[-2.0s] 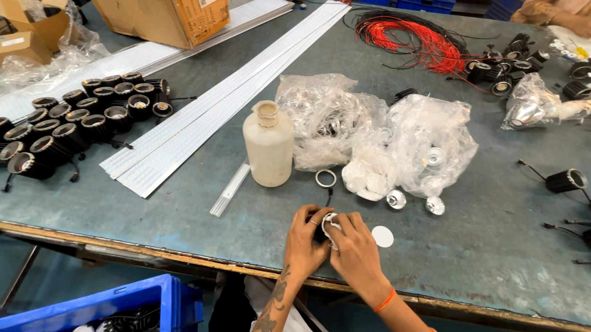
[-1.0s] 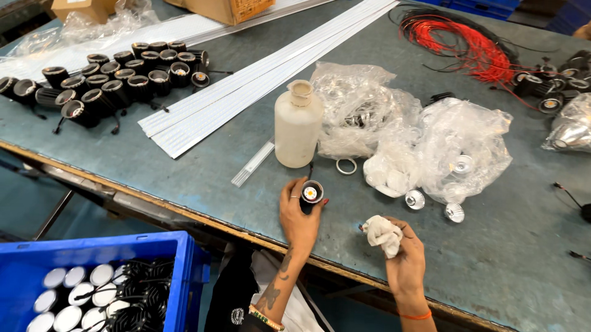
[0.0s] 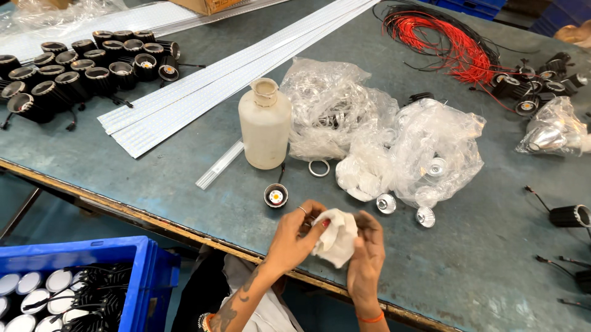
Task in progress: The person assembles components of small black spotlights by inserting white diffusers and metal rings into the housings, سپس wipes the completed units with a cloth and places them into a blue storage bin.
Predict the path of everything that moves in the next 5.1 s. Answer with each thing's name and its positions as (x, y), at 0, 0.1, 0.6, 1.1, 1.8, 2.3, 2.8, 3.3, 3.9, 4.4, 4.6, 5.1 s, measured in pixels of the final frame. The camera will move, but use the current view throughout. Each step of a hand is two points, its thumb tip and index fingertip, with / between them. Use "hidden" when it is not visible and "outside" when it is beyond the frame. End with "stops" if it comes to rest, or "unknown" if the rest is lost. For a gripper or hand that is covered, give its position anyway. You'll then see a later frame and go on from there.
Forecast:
white wiping cloth: (335, 236) (330, 239) (345, 227) (319, 245) (328, 229) (299, 243) (310, 242) (320, 250) (331, 226) (336, 220) stops
translucent plastic bottle: (264, 125) (264, 125) (264, 125) (264, 125) (264, 125) (264, 125) (264, 125) (264, 125) (260, 125) (286, 136) (290, 148) (302, 167)
left hand: (325, 221)/(325, 214) (323, 223)/(324, 215) (303, 227)/(304, 245) (312, 235)/(317, 228) (277, 228)/(291, 211) (286, 228)/(297, 197) (316, 247)/(311, 225) (310, 241)/(313, 255) (282, 143)/(221, 100) (290, 157)/(271, 106) (292, 168)/(291, 118) (293, 181)/(326, 150)
right hand: (354, 239)/(358, 220) (347, 232)/(349, 221) (369, 230)/(372, 223) (361, 262)/(357, 241) (370, 241)/(397, 224) (314, 254)/(316, 244) (331, 250)/(327, 243) (333, 241)/(336, 220) (333, 229)/(351, 206) (332, 228)/(353, 201) (334, 231)/(352, 202) (334, 232)/(355, 200)

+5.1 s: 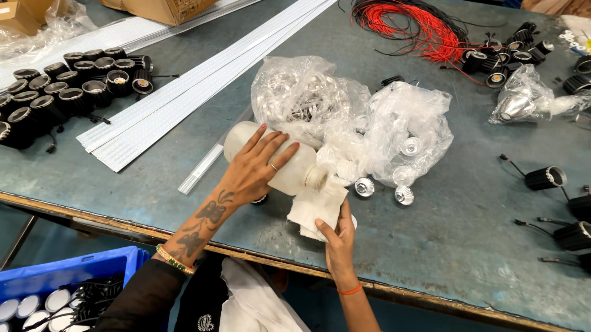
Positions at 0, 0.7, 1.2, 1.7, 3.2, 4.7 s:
white wiping cloth: (317, 210) (318, 211) (319, 212) (325, 213) (388, 226) (390, 228)
translucent plastic bottle: (274, 160) (279, 162) (247, 129) (242, 126) stops
black spotlight housing: hidden hidden hidden outside (513, 236) (275, 200)
left hand: (272, 177)/(297, 143) (283, 179)/(290, 137) (267, 146)/(229, 105) (251, 156)/(213, 131) (257, 227)/(236, 209) (279, 215)/(271, 189)
right hand: (316, 221)/(335, 189) (318, 223)/(333, 190) (320, 225)/(332, 193) (340, 211)/(340, 195) (489, 237)/(555, 222) (393, 228)/(417, 218)

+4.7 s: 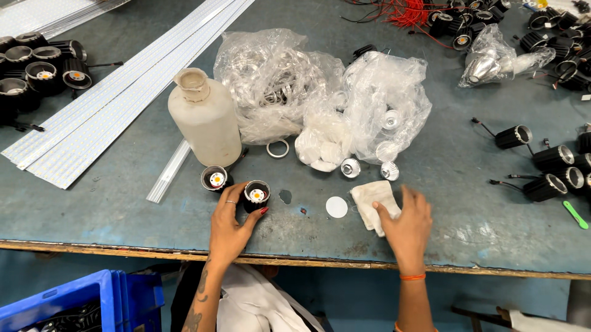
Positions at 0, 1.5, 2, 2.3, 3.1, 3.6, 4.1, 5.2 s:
white wiping cloth: (375, 205) (312, 219) stops
black spotlight housing: (256, 196) (288, 223) (290, 222) (289, 225) (292, 224) (291, 224) (290, 224) (286, 224)
left hand: (262, 210)/(249, 183) (290, 238)/(294, 205) (293, 239)/(294, 204) (291, 238)/(294, 203) (292, 236)/(294, 201) (291, 235)/(293, 202) (294, 236)/(294, 203) (289, 237)/(292, 205)
right hand: (377, 204)/(400, 190) (296, 241)/(306, 228) (302, 239)/(308, 229) (297, 240)/(301, 232) (295, 243)/(304, 226) (293, 240)/(303, 222) (290, 242)/(302, 222) (296, 237)/(301, 227)

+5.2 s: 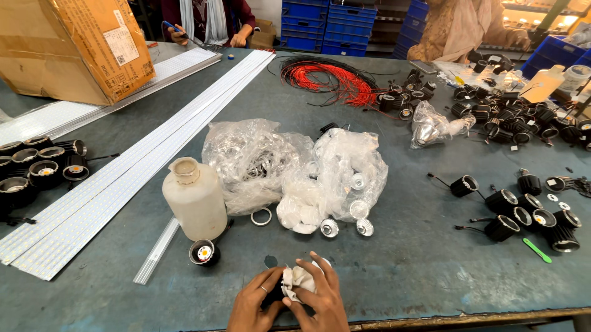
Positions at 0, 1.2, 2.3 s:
white wiping cloth: (299, 281) (355, 268) (363, 260)
black spotlight housing: (276, 289) (253, 276) (255, 276)
left hand: (280, 304)/(281, 269) (258, 291)/(254, 260) (263, 290)/(253, 260)
right hand: (287, 300)/(291, 290) (379, 254)/(367, 250) (357, 246)/(360, 231)

